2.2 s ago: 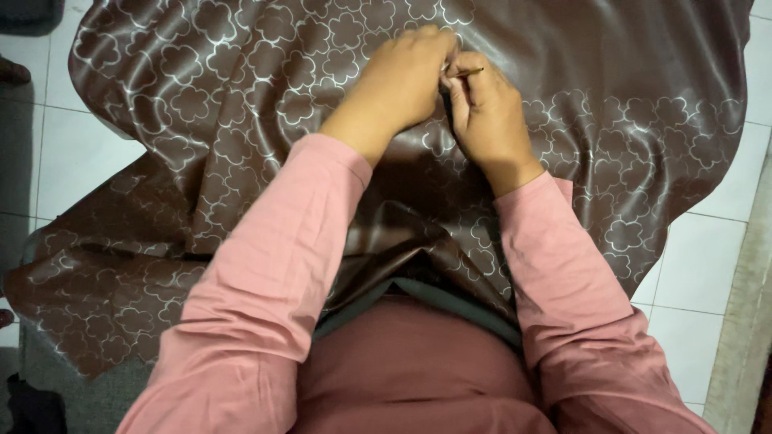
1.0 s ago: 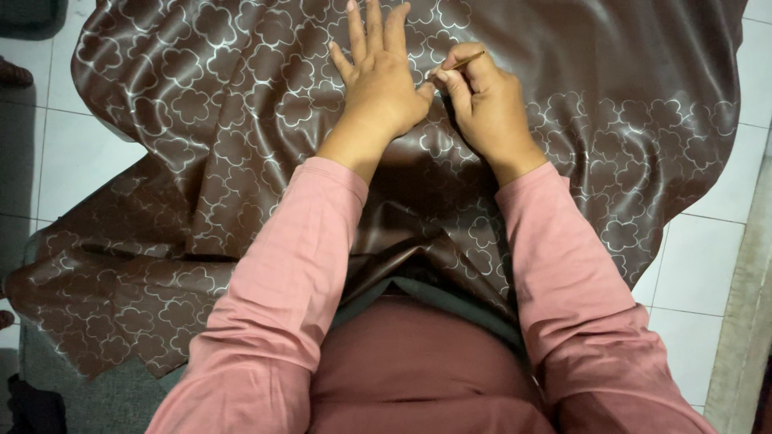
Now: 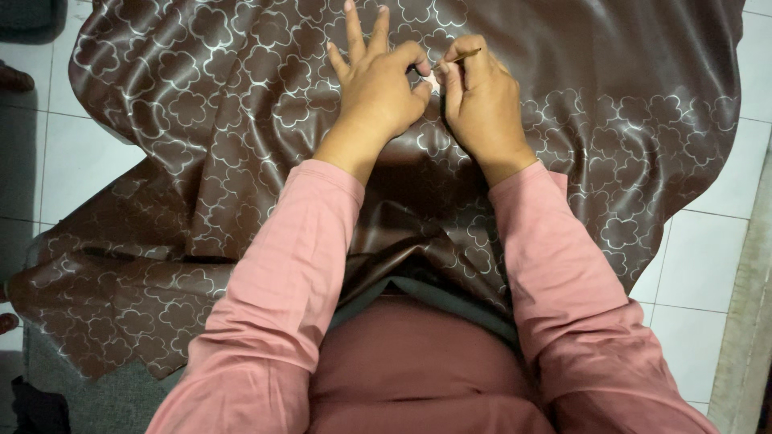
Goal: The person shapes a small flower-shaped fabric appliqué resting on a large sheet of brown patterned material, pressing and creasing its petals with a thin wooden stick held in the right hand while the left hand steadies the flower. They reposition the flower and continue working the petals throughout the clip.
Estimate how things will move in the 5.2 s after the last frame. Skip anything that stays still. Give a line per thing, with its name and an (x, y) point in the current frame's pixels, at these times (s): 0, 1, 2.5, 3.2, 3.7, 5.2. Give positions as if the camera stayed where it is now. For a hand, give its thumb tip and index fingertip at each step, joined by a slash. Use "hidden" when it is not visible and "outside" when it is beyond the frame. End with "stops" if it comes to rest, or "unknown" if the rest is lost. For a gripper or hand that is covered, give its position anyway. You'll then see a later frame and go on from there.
brown leather sheet with flower outlines: (404, 145) (404, 145) (385, 152) (343, 162) (357, 177) (341, 376)
small pale pink flower cutout: (432, 81) (450, 118) hidden hidden hidden hidden
thin wooden stick: (458, 58) (517, 34) (523, 250) (554, 234) (538, 278) hidden
left hand: (426, 90)/(422, 76) (434, 124)/(426, 121) (258, 176)/(189, 144) (181, 115)/(175, 107) (313, 323)/(310, 299) outside
right hand: (447, 61)/(456, 54) (499, 22)/(512, 16) (515, 255)/(513, 252) (522, 238)/(541, 233) (515, 292)/(531, 288) outside

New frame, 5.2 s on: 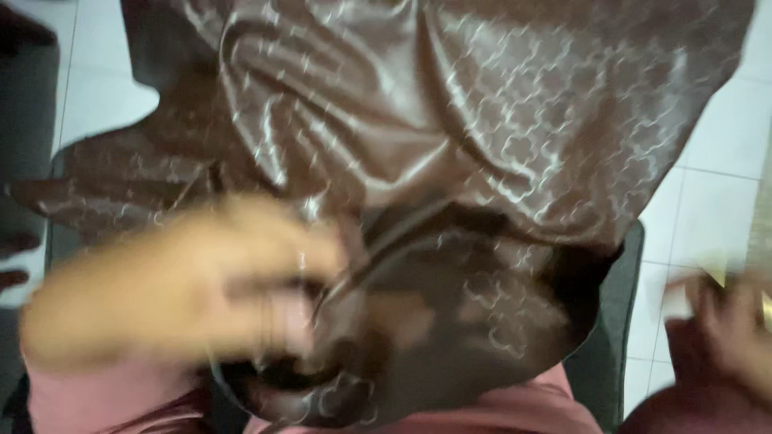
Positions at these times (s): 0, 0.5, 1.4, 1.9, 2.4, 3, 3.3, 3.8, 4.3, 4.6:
brown leather sheet with flower outlines: (392, 157) (431, 56) (422, 95) (420, 29) outside (408, 50) (404, 87) (403, 145) (384, 108) (418, 29)
thin wooden stick: hidden hidden hidden hidden hidden (628, 134) (686, 182) (668, 263) (666, 274) (645, 107)
left hand: (293, 315)/(335, 258) outside unknown
right hand: (662, 343)/(693, 322) (599, 13)/(653, 6) outside unknown

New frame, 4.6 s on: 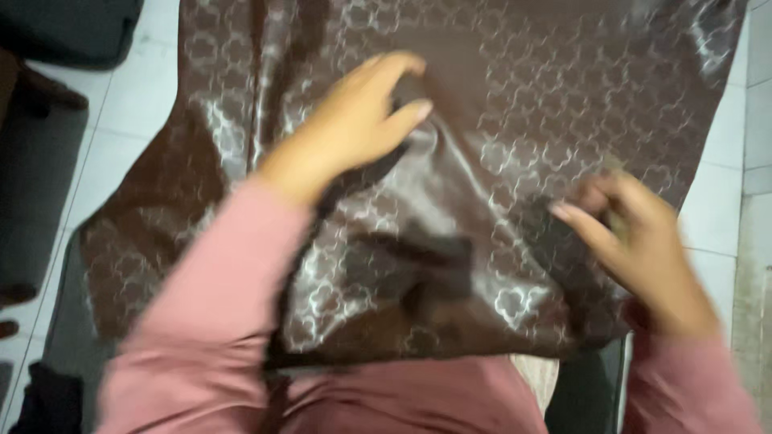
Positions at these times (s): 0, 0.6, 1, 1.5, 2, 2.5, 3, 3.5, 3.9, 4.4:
brown leather sheet with flower outlines: (428, 145) (409, 112) (397, 87) stops
small pale pink flower cutout: hidden hidden (420, 38) (414, 49) (416, 49) (413, 61) stops
thin wooden stick: (615, 205) (455, 49) (464, 54) (444, 45) (463, 50) (458, 51) (465, 48) (518, 27) (565, 9) (537, 10)
left hand: (422, 111)/(413, 64) (430, 144)/(398, 103) (393, 100)/(379, 78) (400, 96)/(380, 60) (411, 66)/(402, 36) (404, 56)/(407, 49) (424, 93)/(409, 49) (449, 112)/(413, 58) (460, 116)/(412, 57) (462, 116)/(412, 63)
right hand: (565, 217)/(587, 208) (418, 62)/(444, 52) (442, 59)/(448, 41) (421, 62)/(430, 46) (432, 47)/(450, 47) (425, 56)/(445, 52) (440, 43)/(455, 41) (582, 1)/outside outside outside

